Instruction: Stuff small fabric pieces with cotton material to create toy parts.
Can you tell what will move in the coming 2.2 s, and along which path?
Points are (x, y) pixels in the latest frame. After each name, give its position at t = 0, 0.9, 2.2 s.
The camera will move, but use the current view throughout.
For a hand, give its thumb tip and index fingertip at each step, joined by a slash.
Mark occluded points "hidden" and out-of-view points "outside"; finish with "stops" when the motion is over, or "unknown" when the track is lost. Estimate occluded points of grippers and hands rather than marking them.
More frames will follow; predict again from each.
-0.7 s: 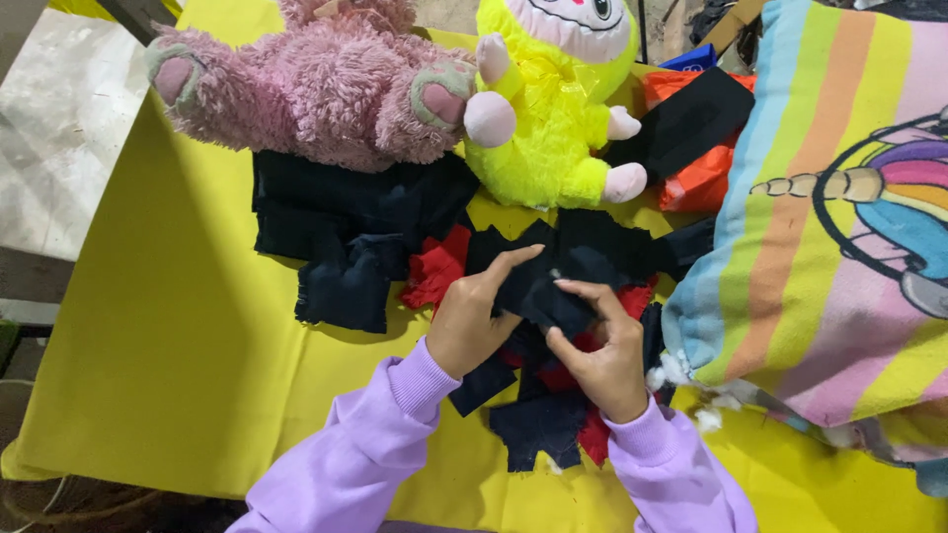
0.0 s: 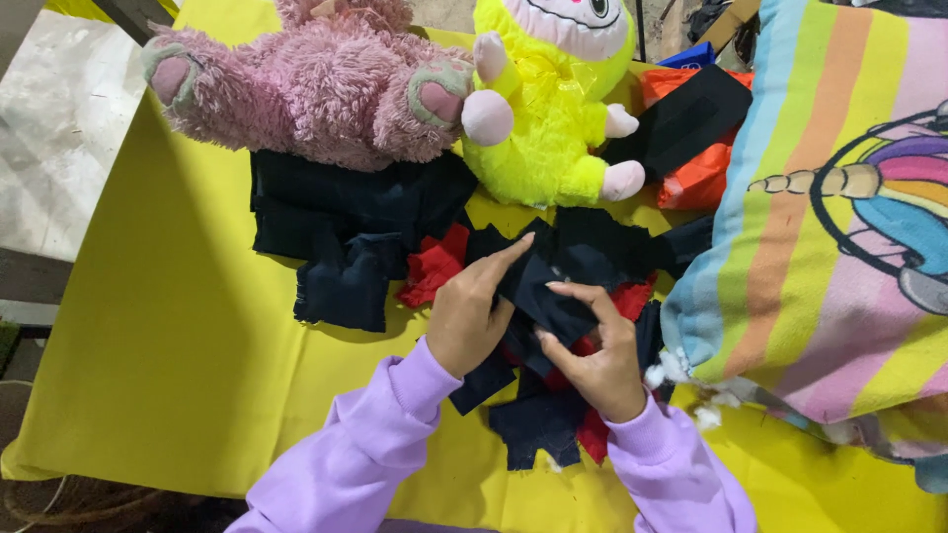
left hand: (502, 290)/(533, 235) (508, 291)/(506, 296) (492, 288)/(529, 250)
right hand: (540, 333)/(553, 286) (539, 335)/(572, 252) (545, 338)/(555, 280)

